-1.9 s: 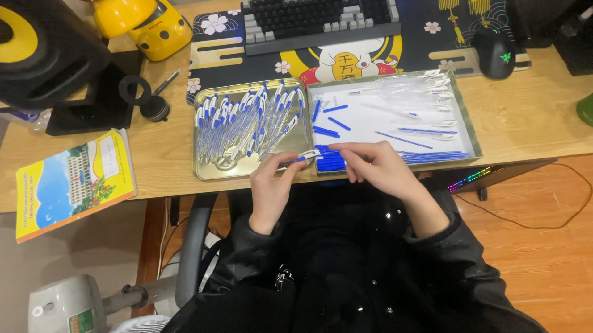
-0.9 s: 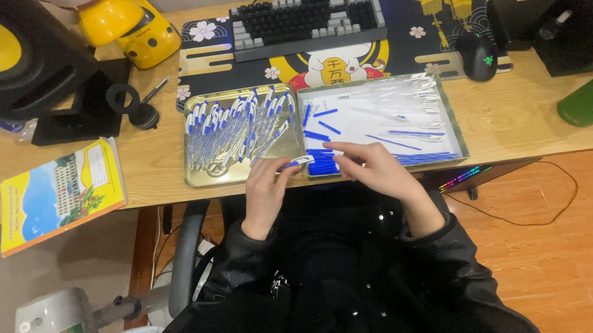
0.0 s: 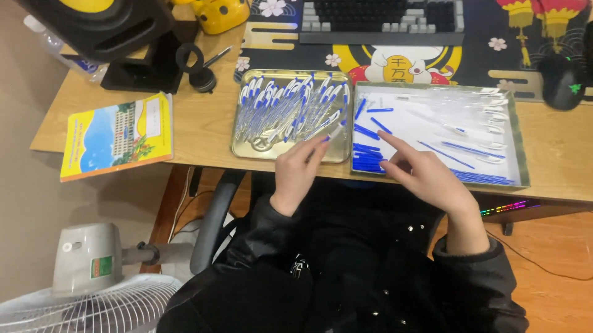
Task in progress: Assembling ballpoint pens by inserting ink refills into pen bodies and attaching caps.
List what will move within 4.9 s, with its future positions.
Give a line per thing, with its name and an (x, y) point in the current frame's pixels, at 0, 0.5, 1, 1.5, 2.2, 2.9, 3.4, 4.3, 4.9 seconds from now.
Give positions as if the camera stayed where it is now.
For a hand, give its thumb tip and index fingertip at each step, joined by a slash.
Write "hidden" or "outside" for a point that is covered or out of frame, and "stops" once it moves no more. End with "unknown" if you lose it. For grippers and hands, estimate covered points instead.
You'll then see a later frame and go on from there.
clear pen body with white clip: hidden hidden (436, 129) (428, 121) (356, 147) (359, 146) (362, 160) (357, 176) (356, 173)
left hand: (327, 147)/(328, 140) (317, 125)/(316, 108) (315, 134)/(321, 122) (335, 146)/(342, 139) (339, 159)/(350, 140) (348, 158)/(355, 145) (358, 166)/(369, 150) (366, 176)/(367, 171) (367, 174)/(367, 171)
right hand: (383, 168)/(379, 132) (409, 145)/(410, 124) (444, 136)/(443, 126) (436, 129)/(435, 121) (371, 105)/(371, 96) (387, 103)/(385, 93) (397, 161)/(390, 154) (377, 175)/(372, 172) (373, 172)/(364, 165)

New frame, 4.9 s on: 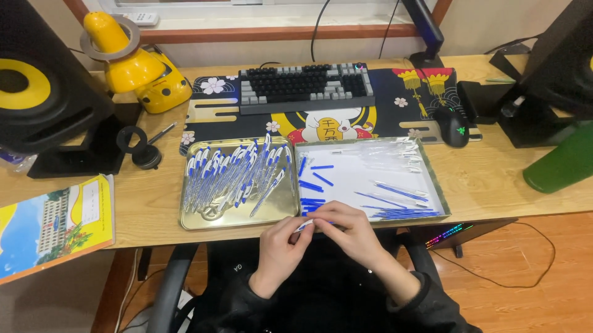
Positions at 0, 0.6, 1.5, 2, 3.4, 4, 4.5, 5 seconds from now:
thin blue ink refill: hidden hidden hidden (377, 206) (340, 226) (345, 206) (343, 205) (340, 204)
left hand: (312, 225)/(313, 222) (309, 217)/(309, 213) (308, 219)/(308, 213) (307, 219)/(307, 214) (324, 230)/(327, 226) (315, 226)/(317, 223) (318, 227)/(319, 222) (314, 224)/(315, 219)
right hand: (317, 222)/(309, 217) (394, 191)/(395, 191) (390, 202)/(395, 208) (391, 213)/(392, 214) (337, 231)/(328, 224) (355, 201)/(349, 200) (352, 197)/(346, 194) (351, 198)/(344, 196)

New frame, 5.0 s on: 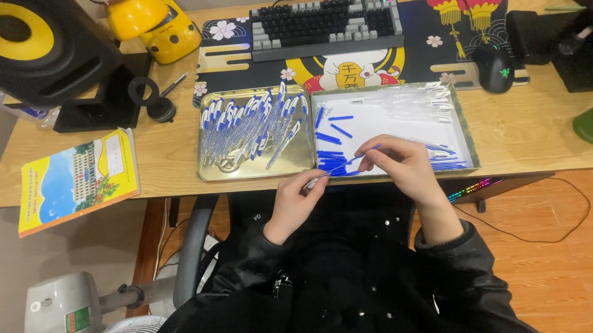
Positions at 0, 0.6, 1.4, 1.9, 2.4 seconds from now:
thin blue ink refill: (354, 160) (354, 158) (334, 165) hidden hidden
short blue pen cap: hidden hidden hidden (339, 150) (329, 169)
right hand: (367, 153)/(359, 151) (367, 149)/(358, 148) (342, 167)/(340, 155) (346, 154)/(344, 148) (334, 166)/(327, 160)

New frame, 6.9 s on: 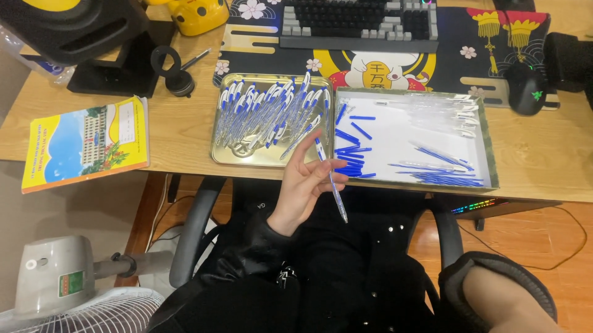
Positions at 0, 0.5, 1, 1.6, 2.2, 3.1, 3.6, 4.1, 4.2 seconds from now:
clear pen body with white clip: (332, 180) (330, 183) (333, 183) (330, 181) (322, 159) (310, 127) stops
clear pen body with white clip: hidden hidden hidden hidden hidden (368, 138) (296, 138) (323, 155) (327, 155)
left hand: (328, 164)/(318, 133) (326, 165)/(314, 132) (331, 166)/(313, 131) (329, 166)/(312, 130) (319, 112)/(306, 86) (337, 155)/(353, 155) (298, 140)/(310, 134) (321, 151)/(330, 150) (325, 154)/(334, 153)

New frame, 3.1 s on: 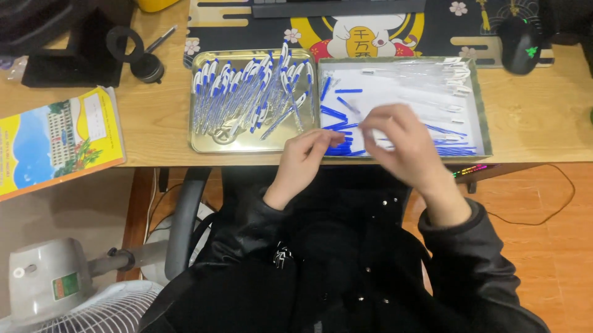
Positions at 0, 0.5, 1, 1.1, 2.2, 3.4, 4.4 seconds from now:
clear pen body with white clip: (357, 113) (279, 119) (310, 135) (314, 135) (318, 140) (311, 133) (327, 146)
left hand: (324, 135)/(341, 132) (281, 122)/(294, 113) (307, 132)/(316, 129) (312, 134)/(321, 132) (318, 142)/(328, 141) (314, 147)/(314, 117) (326, 155)/(330, 138)
right hand: (365, 135)/(361, 126) (358, 113)/(358, 99) (375, 128)/(379, 125) (386, 140)/(390, 138) (336, 79)/(334, 77) (375, 95)/(373, 86) (346, 140)/(346, 133)

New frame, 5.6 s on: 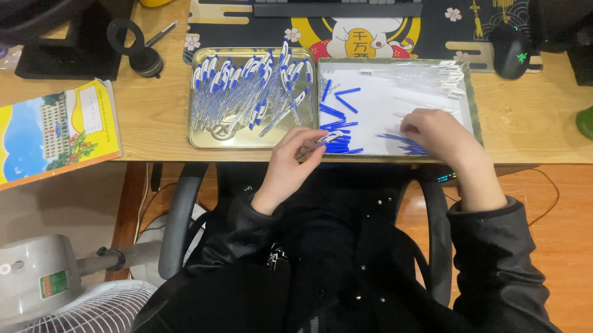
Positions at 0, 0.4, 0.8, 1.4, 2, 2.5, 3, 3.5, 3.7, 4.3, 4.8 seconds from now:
thin blue ink refill: hidden (419, 91) (382, 98) (419, 88) (395, 106) (368, 120) (380, 115) (376, 115) (372, 115) hidden hidden
left hand: (323, 149)/(328, 135) (324, 150)/(329, 135) (322, 149)/(327, 134) (323, 147)/(327, 130) (323, 148)/(326, 131) (324, 150)/(327, 132) (323, 151)/(338, 128) (326, 155)/(339, 128) (330, 156)/(337, 124) (324, 151)/(331, 127) (327, 153)/(337, 133)
right hand: (408, 134)/(406, 136) (433, 88)/(442, 72) (386, 91)/(397, 59) (425, 86)/(425, 72) (386, 112)/(394, 100) (360, 127)/(363, 117) (371, 120)/(376, 110) (361, 121)/(361, 117) (353, 128)/(353, 124) (348, 141)/(347, 135) (353, 137)/(351, 132)

